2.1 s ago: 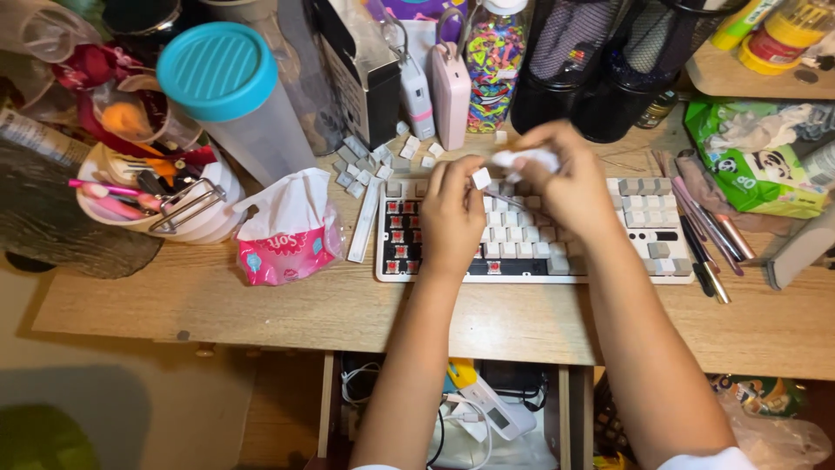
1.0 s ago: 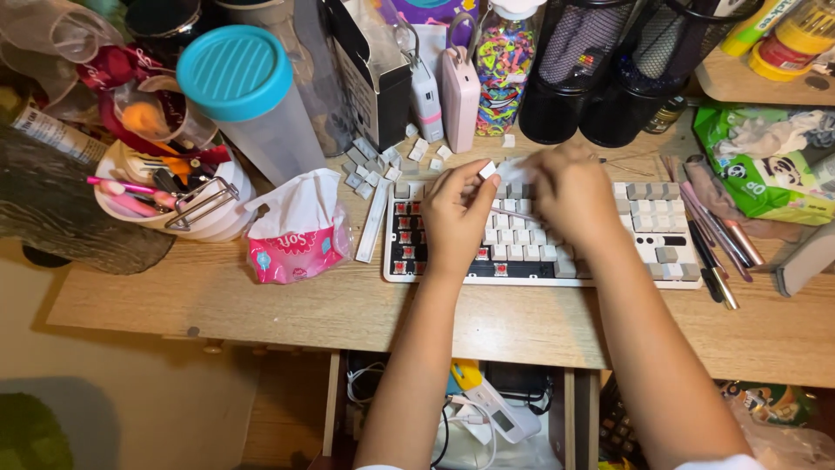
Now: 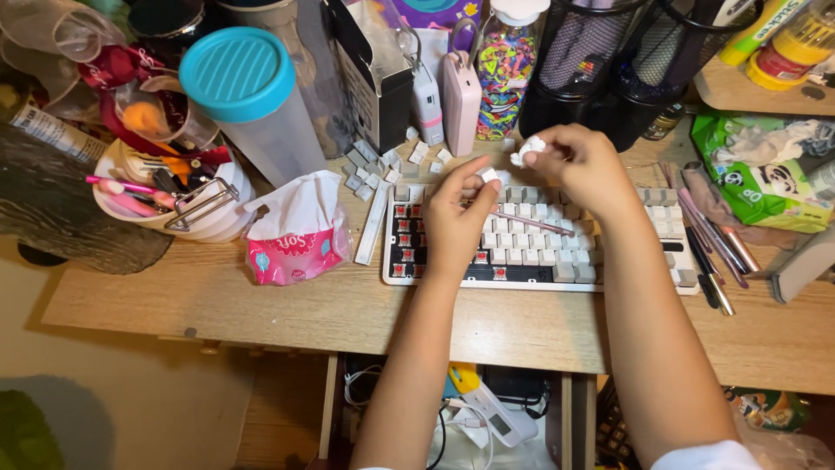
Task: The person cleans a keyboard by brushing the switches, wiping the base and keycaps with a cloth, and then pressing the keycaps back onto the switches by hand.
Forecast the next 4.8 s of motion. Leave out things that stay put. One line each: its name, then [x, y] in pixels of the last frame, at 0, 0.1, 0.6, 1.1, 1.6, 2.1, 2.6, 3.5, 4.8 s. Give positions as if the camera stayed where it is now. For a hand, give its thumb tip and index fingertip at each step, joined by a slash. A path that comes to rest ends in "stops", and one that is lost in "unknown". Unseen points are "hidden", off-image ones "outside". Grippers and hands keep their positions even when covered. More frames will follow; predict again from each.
white keycap: [489, 176] [492, 175] [496, 181] [506, 185] [518, 196] [498, 218] [504, 222] [523, 216] [514, 213]
small white tissue piece: [528, 150] [526, 159] [517, 171] [523, 167] [544, 202] [516, 207] [524, 211] [545, 196] [530, 197]
left hand: [497, 185]/[488, 158] [500, 189]/[491, 161] [501, 195]/[494, 168] [512, 193]/[509, 168] [500, 199]/[512, 184] [483, 210]/[491, 198] [492, 211]/[500, 201] [512, 215]/[504, 208] [505, 209]/[491, 199]
right hand: [529, 158]/[531, 148] [529, 168]/[525, 155] [505, 173]/[511, 168] [518, 161]/[523, 156] [537, 201]/[551, 186] [505, 206]/[513, 197] [513, 209]/[523, 201] [544, 189]/[552, 182] [530, 192]/[537, 184]

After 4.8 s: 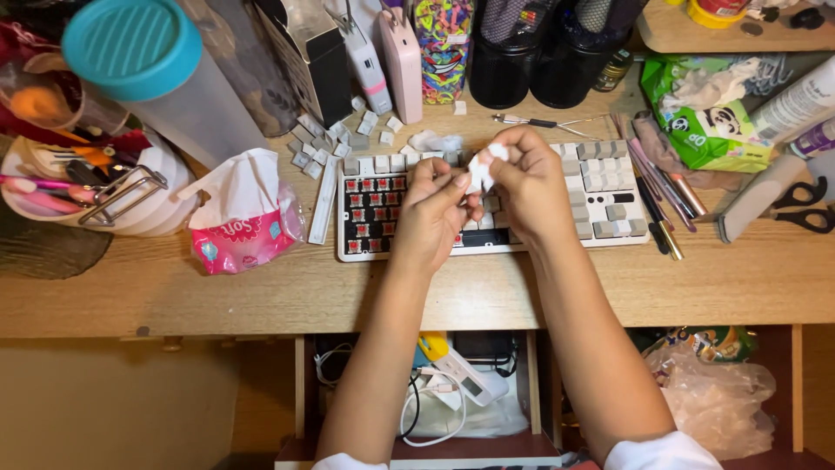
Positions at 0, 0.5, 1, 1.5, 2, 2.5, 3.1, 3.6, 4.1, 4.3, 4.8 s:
white keycap: [472, 180] [467, 170] [473, 181] [471, 181] [474, 184] [441, 166] [459, 173] [450, 177] [448, 179] [440, 179] [447, 175]
small white tissue piece: [488, 162] [502, 161] [481, 166] [492, 174] [490, 171] [501, 162] [470, 174] [466, 177] [455, 191] [444, 194] hidden
left hand: [462, 176]/[448, 167] [465, 178]/[459, 160] [484, 196]/[473, 182] [479, 192]/[452, 164] [478, 193]/[473, 164] [423, 169]/[437, 158] [439, 169]/[461, 160] [436, 171]/[442, 163] [440, 166]/[446, 177] [432, 157]/[433, 174] [440, 157]/[444, 169]
right hand: [487, 157]/[494, 147] [504, 152]/[505, 144] [475, 158]/[481, 149] [483, 164]/[490, 156] [479, 165]/[486, 158] [494, 158]/[510, 140] [474, 183]/[475, 173] [458, 177]/[453, 163] [464, 193]/[453, 181] [459, 191]/[451, 180] [460, 179]/[464, 168]

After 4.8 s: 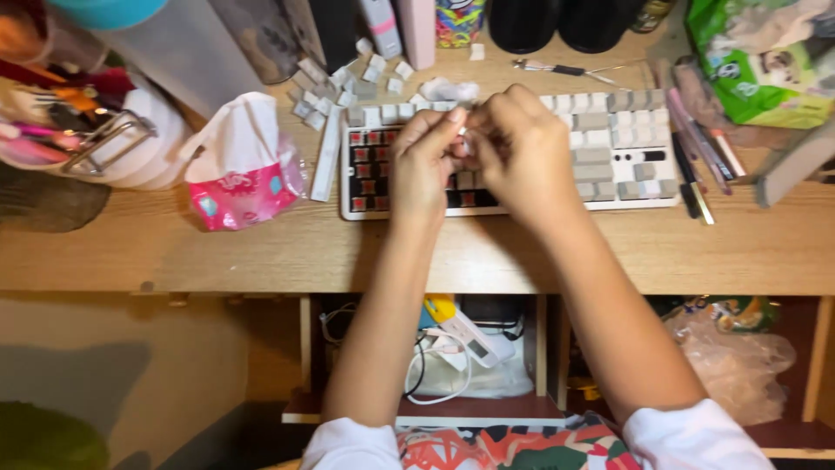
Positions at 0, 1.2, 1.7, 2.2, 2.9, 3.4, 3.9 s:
white keycap: [462, 132] [473, 96] [478, 52] outside outside outside outside
small white tissue piece: hidden [494, 87] [505, 32] outside outside outside [537, 6]
left hand: [454, 111]/[459, 125] [454, 86]/[463, 76] [452, 38]/[462, 29] outside outside outside outside
right hand: [477, 136]/[482, 124] [498, 135]/[499, 110] [518, 85]/[523, 52] [548, 45]/outside outside outside outside

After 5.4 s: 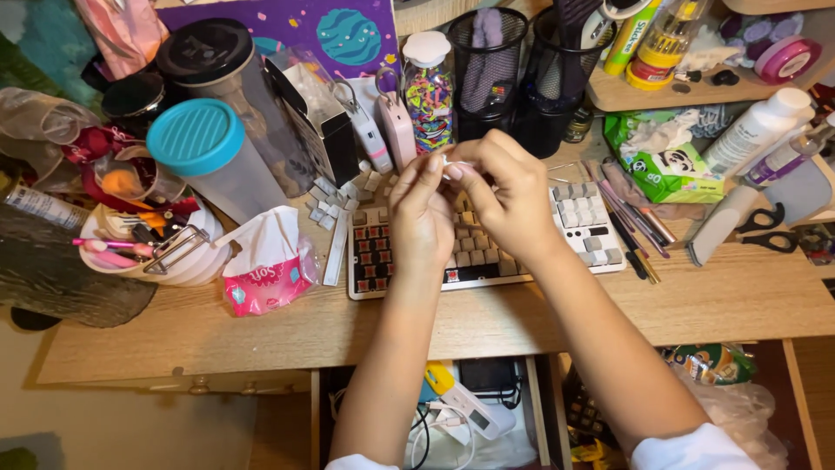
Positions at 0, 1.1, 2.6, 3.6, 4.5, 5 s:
white keycap: [445, 166] [420, 187] [432, 174] [434, 178] [432, 174] [447, 185]
thin purple brush: hidden hidden [491, 138] [517, 133] [515, 139] [485, 146]
left hand: [429, 160]/[446, 149] [402, 178]/[424, 175] [414, 174]/[428, 163] [416, 173]/[435, 163] [427, 179]/[428, 164] [455, 192]/[445, 170]
right hand: [455, 167]/[456, 158] [456, 225]/[459, 216] [453, 158]/[458, 156] [464, 150]/[478, 148] [471, 151]/[485, 147] [456, 161]/[468, 159]

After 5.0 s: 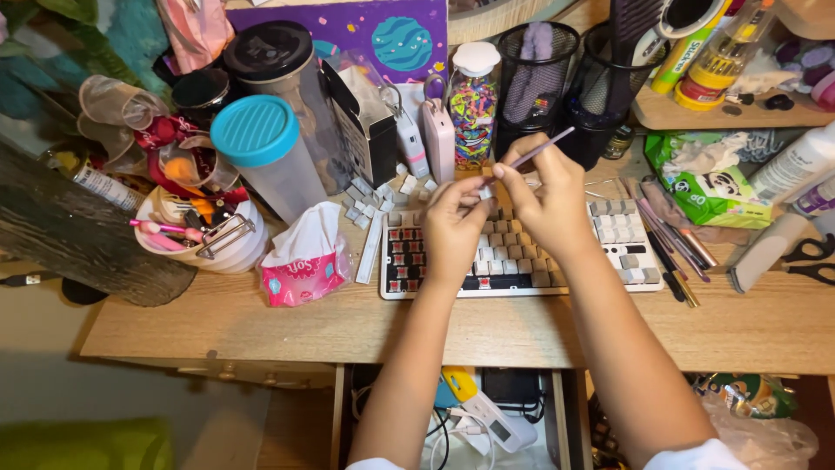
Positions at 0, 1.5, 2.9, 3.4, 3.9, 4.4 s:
thin purple brush: [528, 155] [525, 250] stops
black-handled wire keycap puller: hidden [558, 180] [458, 190] [419, 184] [409, 186] [408, 176]
left hand: [492, 199]/[484, 177] [504, 205]/[504, 194] [451, 222]/[449, 209] [409, 208]/[403, 194] [406, 209]/[402, 200] [407, 201]/[401, 189]
right hand: [498, 168]/[510, 167] [547, 189]/[556, 188] [462, 205]/[461, 179] [418, 199]/[419, 190] [410, 201]/[410, 196] [410, 190]/[404, 180]

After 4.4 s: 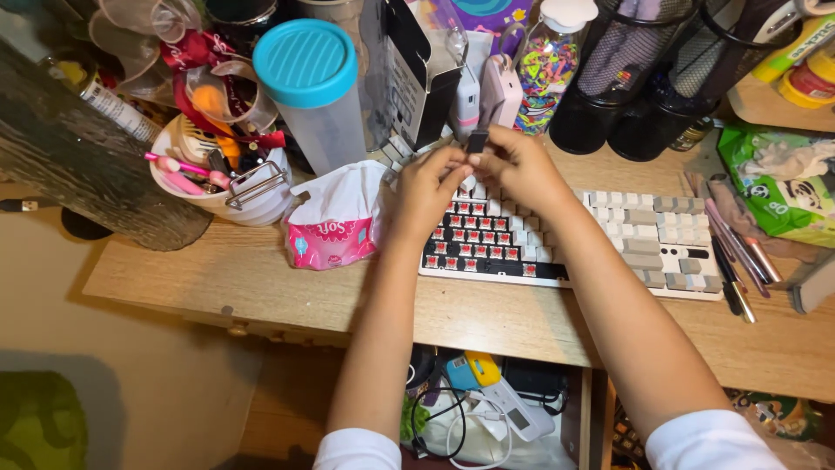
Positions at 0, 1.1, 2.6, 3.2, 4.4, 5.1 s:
white keycap: [467, 181] hidden [507, 163] [510, 172] [547, 179] hidden
crumpled white wipe: hidden [527, 168] [527, 168] hidden [611, 160] [562, 184]
black-handled wire keycap puller: [478, 141] [637, 145] hidden hidden hidden hidden
left hand: [471, 168]/[466, 154] [586, 200]/[570, 179] [505, 168]/[506, 155] [497, 176]/[505, 160] [532, 187]/[535, 172] [521, 184]/[517, 158]
right hand: [475, 157]/[470, 144] [610, 163]/[613, 158] [542, 193]/[530, 171] [519, 185]/[515, 175] [613, 152]/[608, 143] [544, 184]/[554, 175]

